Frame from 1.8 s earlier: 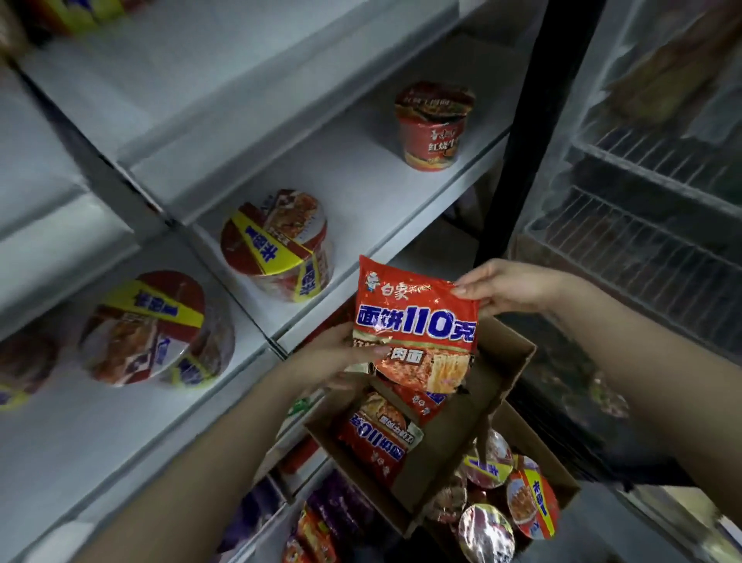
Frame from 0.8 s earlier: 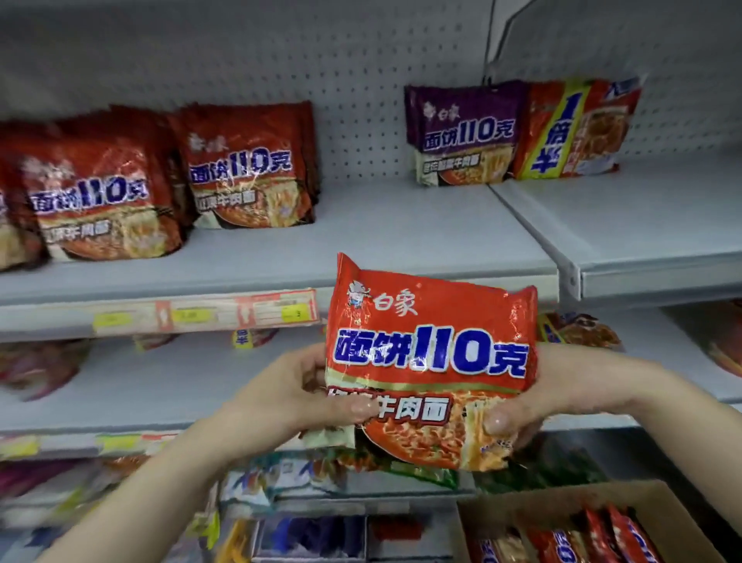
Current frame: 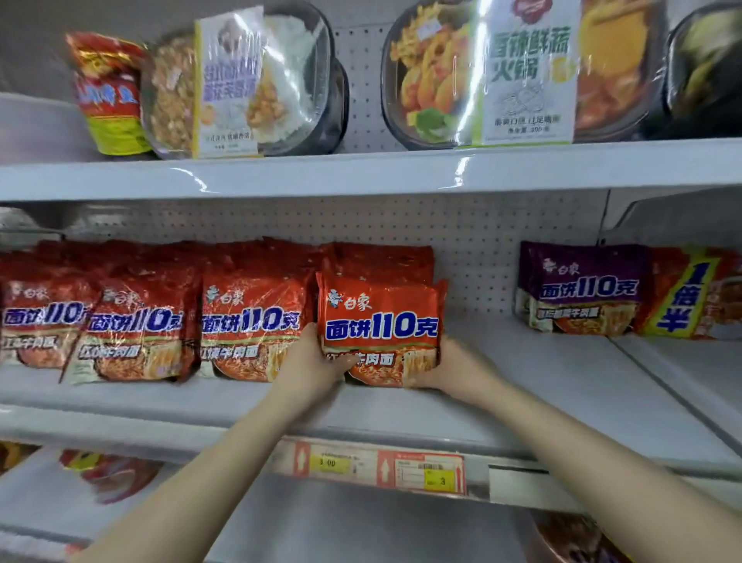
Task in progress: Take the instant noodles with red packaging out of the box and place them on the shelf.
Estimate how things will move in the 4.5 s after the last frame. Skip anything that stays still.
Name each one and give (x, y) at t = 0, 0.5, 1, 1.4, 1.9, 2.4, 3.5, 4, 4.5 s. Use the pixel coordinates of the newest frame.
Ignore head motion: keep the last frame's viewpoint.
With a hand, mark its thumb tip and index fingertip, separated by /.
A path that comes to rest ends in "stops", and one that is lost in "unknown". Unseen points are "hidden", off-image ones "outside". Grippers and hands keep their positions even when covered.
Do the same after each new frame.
red instant noodle packet: (380, 330) (371, 318) (365, 320) stops
red instant noodle packet: outside outside outside outside outside outside outside outside (714, 528)
left hand: (357, 356)/(337, 333) (343, 336)/(323, 280) (461, 339)/(447, 274) outside outside outside unknown
right hand: (393, 384)/(400, 350) (380, 363)/(396, 332) (477, 355)/(490, 326) outside outside outside outside outside outside

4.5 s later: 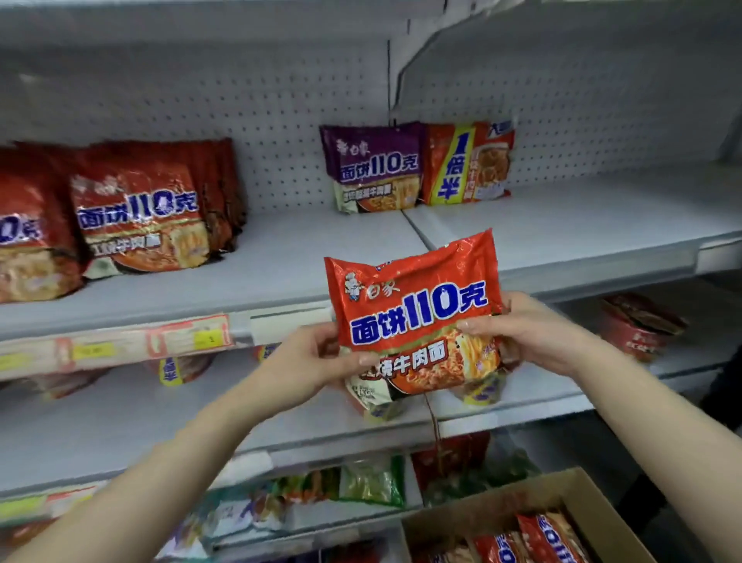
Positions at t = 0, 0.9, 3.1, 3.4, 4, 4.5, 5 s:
red instant noodle packet: (420, 322) (161, 238) hidden hidden hidden hidden (182, 230)
red instant noodle packet: (553, 540) (553, 540) (553, 540) (563, 541) (536, 546) (367, 551) outside
left hand: (375, 360)/(375, 338) (101, 251)/(94, 242) unknown
right hand: (453, 332)/(447, 309) (180, 267)/(175, 238) unknown

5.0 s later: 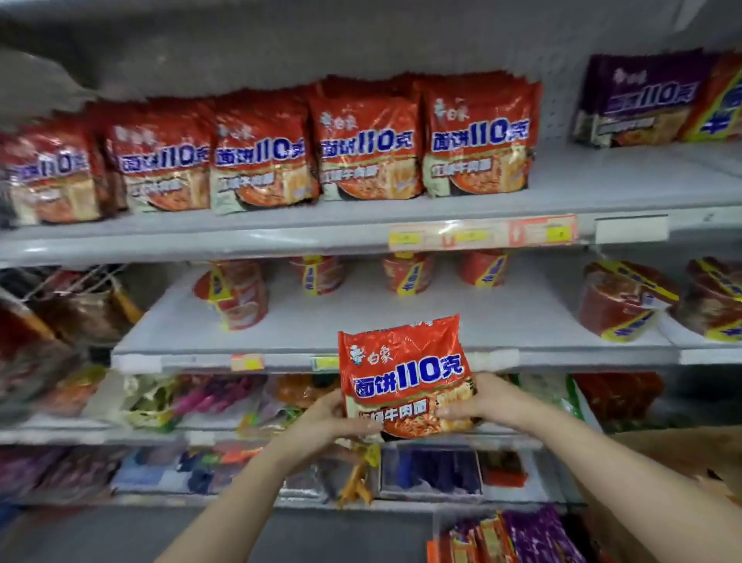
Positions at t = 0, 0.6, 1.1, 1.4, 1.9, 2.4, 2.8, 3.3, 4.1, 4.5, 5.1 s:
red instant noodle packet: (407, 380) (113, 185) (167, 177) (161, 173) (154, 177) stops
red instant noodle packet: (652, 522) (652, 522) (652, 522) (652, 522) (652, 522) (652, 522) (652, 522) (652, 522) (635, 516) (671, 516) outside
left hand: (384, 433)/(373, 401) (72, 231)/(68, 218) (133, 199)/(95, 159) (136, 208)/(94, 159) (268, 248)/(265, 189) (575, 465)/(598, 399) (654, 491)/(649, 452) (682, 483)/(669, 475) (637, 495)/(620, 475) (676, 508)/(656, 486) outside
right hand: (436, 418)/(433, 396) (148, 233)/(151, 198) (166, 203)/(199, 168) (170, 194)/(215, 153) (337, 309)/(397, 278) outside outside outside (648, 515)/(659, 536) (677, 510)/(685, 523) outside

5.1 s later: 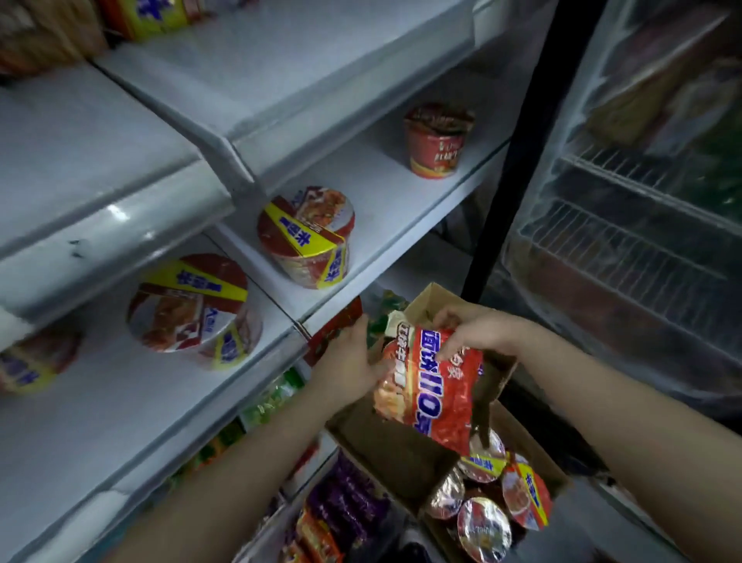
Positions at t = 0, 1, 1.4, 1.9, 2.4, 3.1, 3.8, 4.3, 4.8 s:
red instant noodle packet: (418, 381) (418, 381) (418, 381) (418, 381) (418, 381) (418, 381) (416, 380) (414, 401) (395, 407)

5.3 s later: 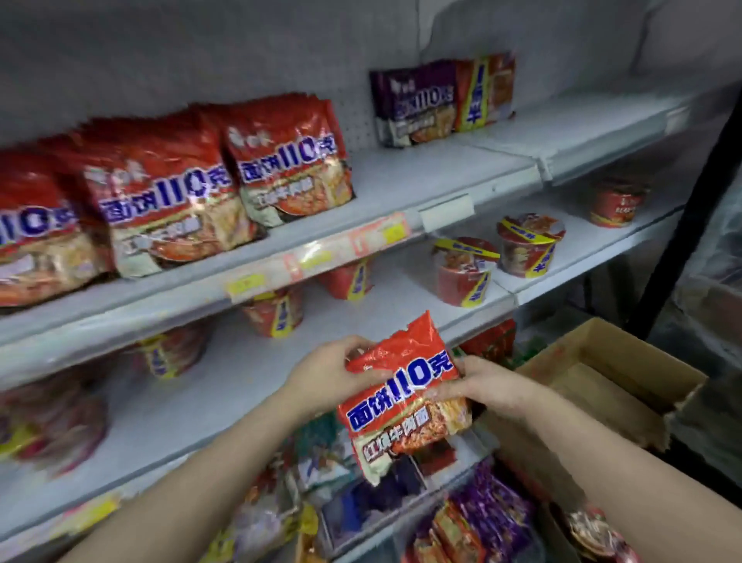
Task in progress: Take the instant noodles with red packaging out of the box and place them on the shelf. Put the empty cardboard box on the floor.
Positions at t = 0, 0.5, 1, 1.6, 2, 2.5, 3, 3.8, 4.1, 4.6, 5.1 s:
red instant noodle packet: (402, 397) (22, 286) outside outside outside outside hidden hidden hidden hidden hidden
open cardboard box: (597, 406) (597, 406) (597, 406) (597, 406) (597, 406) (597, 406) (597, 406) (597, 406) (597, 406) (583, 413) (640, 495)
left hand: (396, 374)/(375, 351) (43, 348)/outside outside outside outside (214, 412)/(184, 352) (454, 483)/(437, 413) (564, 428)/(547, 401) (540, 403)/(523, 393) (516, 385)/(505, 380) (562, 442)/(555, 440)
right hand: (424, 403)/(421, 386) (82, 288)/(140, 258) outside outside (57, 309)/(62, 244) (280, 393)/(285, 328) (543, 492)/(565, 458) (671, 462)/(691, 454) (630, 439)/(646, 449) (626, 468)/(631, 468) outside

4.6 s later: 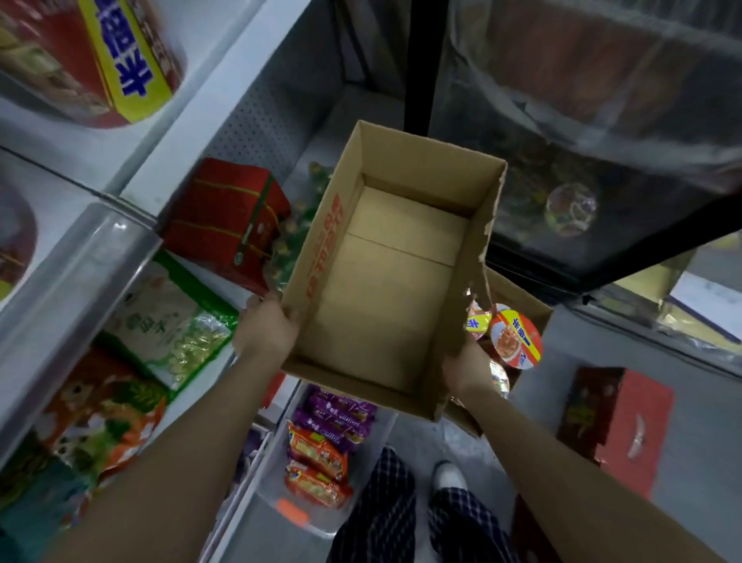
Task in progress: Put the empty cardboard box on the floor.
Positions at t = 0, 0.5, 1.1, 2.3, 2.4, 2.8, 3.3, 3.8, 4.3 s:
open cardboard box: (392, 273) (468, 339) outside outside outside outside outside stops
left hand: (291, 308)/(277, 302) (371, 371)/(362, 369) outside outside outside outside outside outside outside
right hand: (448, 353)/(453, 340) (581, 468)/(564, 433) outside outside outside outside outside outside outside

